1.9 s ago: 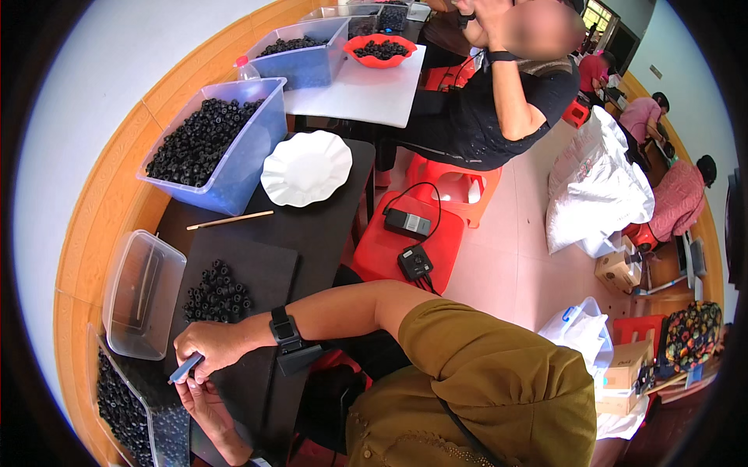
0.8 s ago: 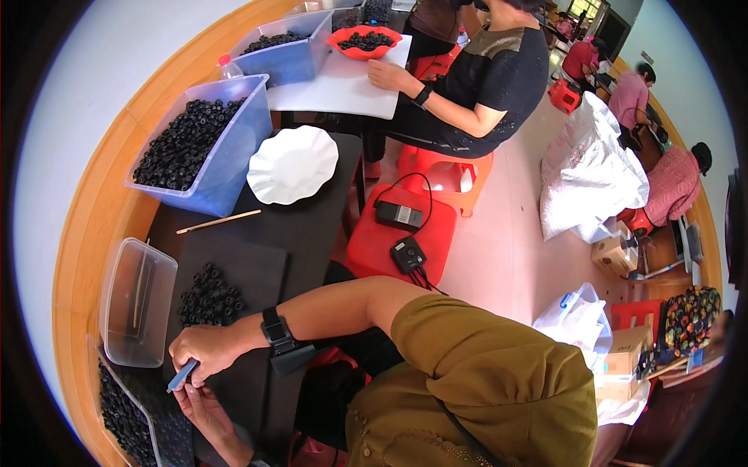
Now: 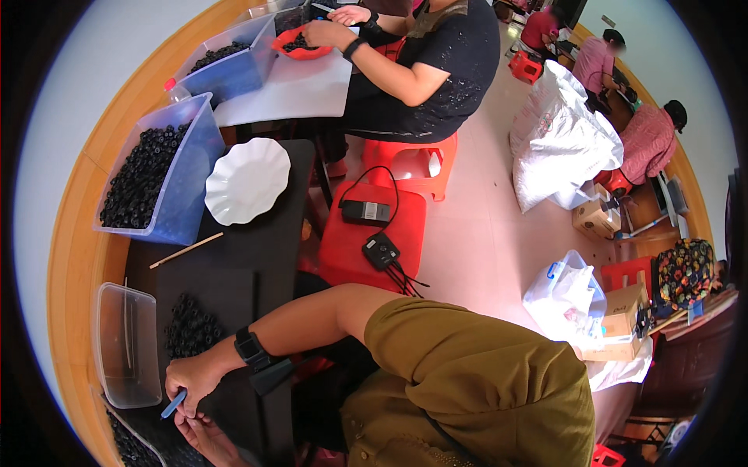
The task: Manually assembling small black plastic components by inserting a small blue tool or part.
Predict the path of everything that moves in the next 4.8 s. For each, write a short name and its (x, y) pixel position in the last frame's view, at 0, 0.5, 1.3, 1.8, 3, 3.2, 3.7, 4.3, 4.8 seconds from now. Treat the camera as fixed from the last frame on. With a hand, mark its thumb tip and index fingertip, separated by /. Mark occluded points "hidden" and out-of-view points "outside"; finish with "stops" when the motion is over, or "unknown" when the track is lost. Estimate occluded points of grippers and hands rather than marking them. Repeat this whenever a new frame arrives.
blue craft knife: (174, 404) (173, 403) (171, 390) (184, 401) (183, 401) (182, 401) (164, 382) (179, 393) (153, 347)
left hand: (187, 417)/(181, 404) (182, 414)/(182, 401) (180, 423)/(172, 414) (179, 427)/(170, 415) (179, 425)/(172, 416) (179, 425)/(173, 418) stops
right hand: (196, 416)/(185, 407) (192, 413)/(183, 405) (176, 402)/(175, 390) (190, 407)/(184, 394) (188, 405)/(184, 393) (187, 405)/(184, 393) (168, 390)/(174, 382) (194, 410)/(180, 401) (157, 364)/(154, 355)

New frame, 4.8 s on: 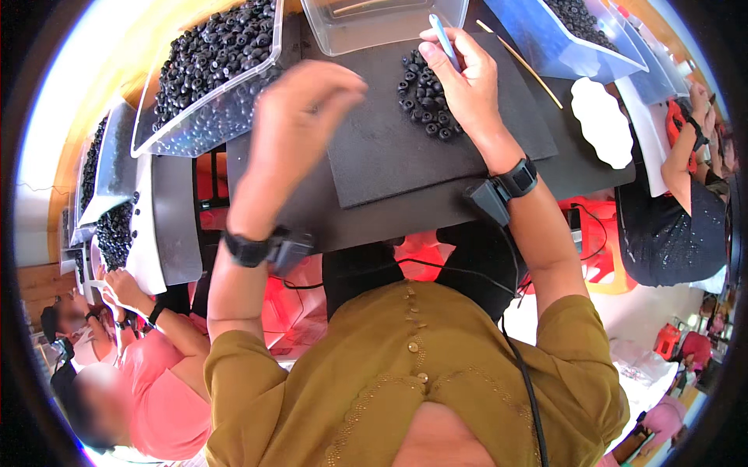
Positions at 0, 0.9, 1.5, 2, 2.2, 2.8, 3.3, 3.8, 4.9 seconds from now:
blue craft knife: (444, 42) (387, 84) (381, 93) (382, 90) (392, 78) (392, 92) (401, 83) (389, 85) (380, 92)
small black plastic cap: hidden (349, 83) (344, 87) (346, 88) (353, 92) (371, 100) (378, 114) (351, 91) (344, 88)
left hand: (346, 93)/(348, 80) (333, 91)/(335, 79) (329, 95)/(328, 76) (332, 97)/(332, 78) (341, 100)/(339, 81) (362, 105)/(362, 83) (369, 117)/(380, 88) (334, 96)/(347, 73) (330, 91)/(337, 80)
right hand: (422, 48)/(426, 42) (384, 91)/(387, 85) (381, 103)/(390, 92) (383, 99)/(392, 88) (385, 91)/(394, 79) (376, 112)/(373, 87) (380, 112)/(380, 108) (388, 91)/(390, 86) (383, 101)/(393, 92)

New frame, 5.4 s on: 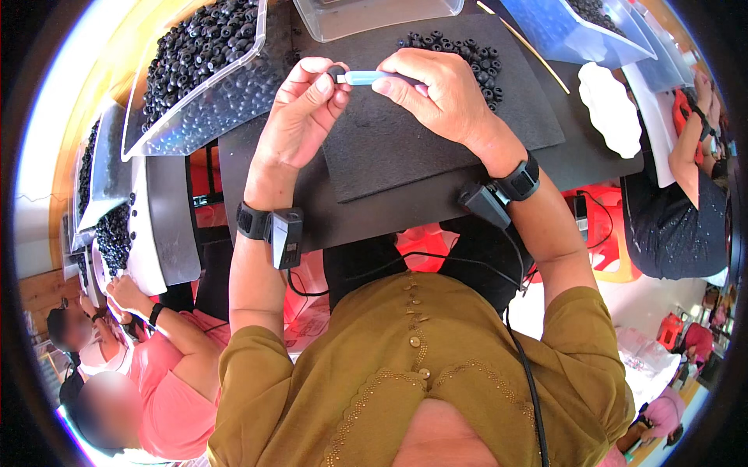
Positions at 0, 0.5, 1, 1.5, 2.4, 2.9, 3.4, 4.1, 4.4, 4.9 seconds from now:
blue craft knife: (375, 78) (374, 78) (406, 29) (384, 60) (448, 19) (428, 31) (394, 62) (378, 73) stops
small black plastic cap: (334, 75) (334, 77) (346, 95) (366, 93) hidden hidden hidden hidden hidden hidden
small black plastic cap: hidden hidden hidden hidden hidden (389, 100) (333, 63) (341, 66) stops
left hand: (321, 79)/(329, 66) (319, 81)/(325, 71) (324, 92)/(326, 85) (354, 92)/(359, 81) (375, 86)/(377, 68) (394, 110)/(401, 90) (318, 71)/(319, 55) (324, 73)/(329, 56) (325, 74)/(329, 59) (320, 75)/(325, 65)
right hand: (377, 88)/(387, 78) (376, 88)/(385, 77) (405, 41)/(413, 44) (369, 81)/(372, 78) (422, 28)/(426, 22) (409, 34)/(413, 25) (386, 70)/(390, 56) (378, 85)/(386, 73) stops

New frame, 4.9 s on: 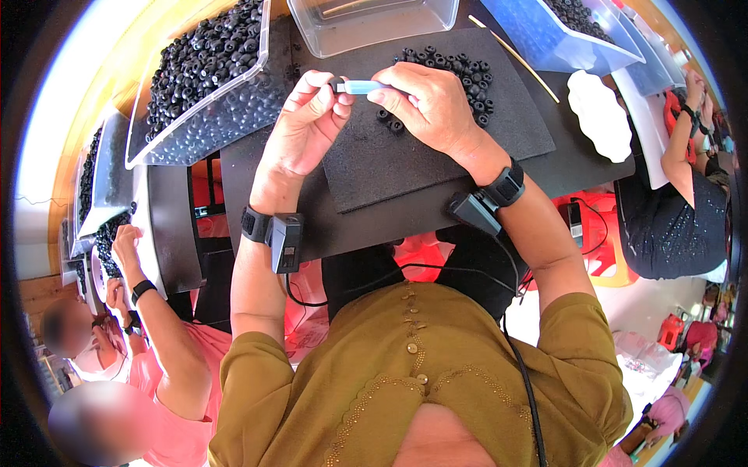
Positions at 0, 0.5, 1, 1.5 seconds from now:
blue craft knife: (370, 88) (390, 62) (380, 78) (410, 52)
small black plastic cap: (337, 85) (354, 89) (365, 94) hidden
left hand: (321, 90)/(327, 81) (341, 94)/(346, 86) (349, 100)/(351, 88) (207, 63)/(203, 47)
right hand: (372, 98)/(380, 89) (383, 74)/(380, 73) (368, 99)/(368, 95) (390, 66)/(389, 66)

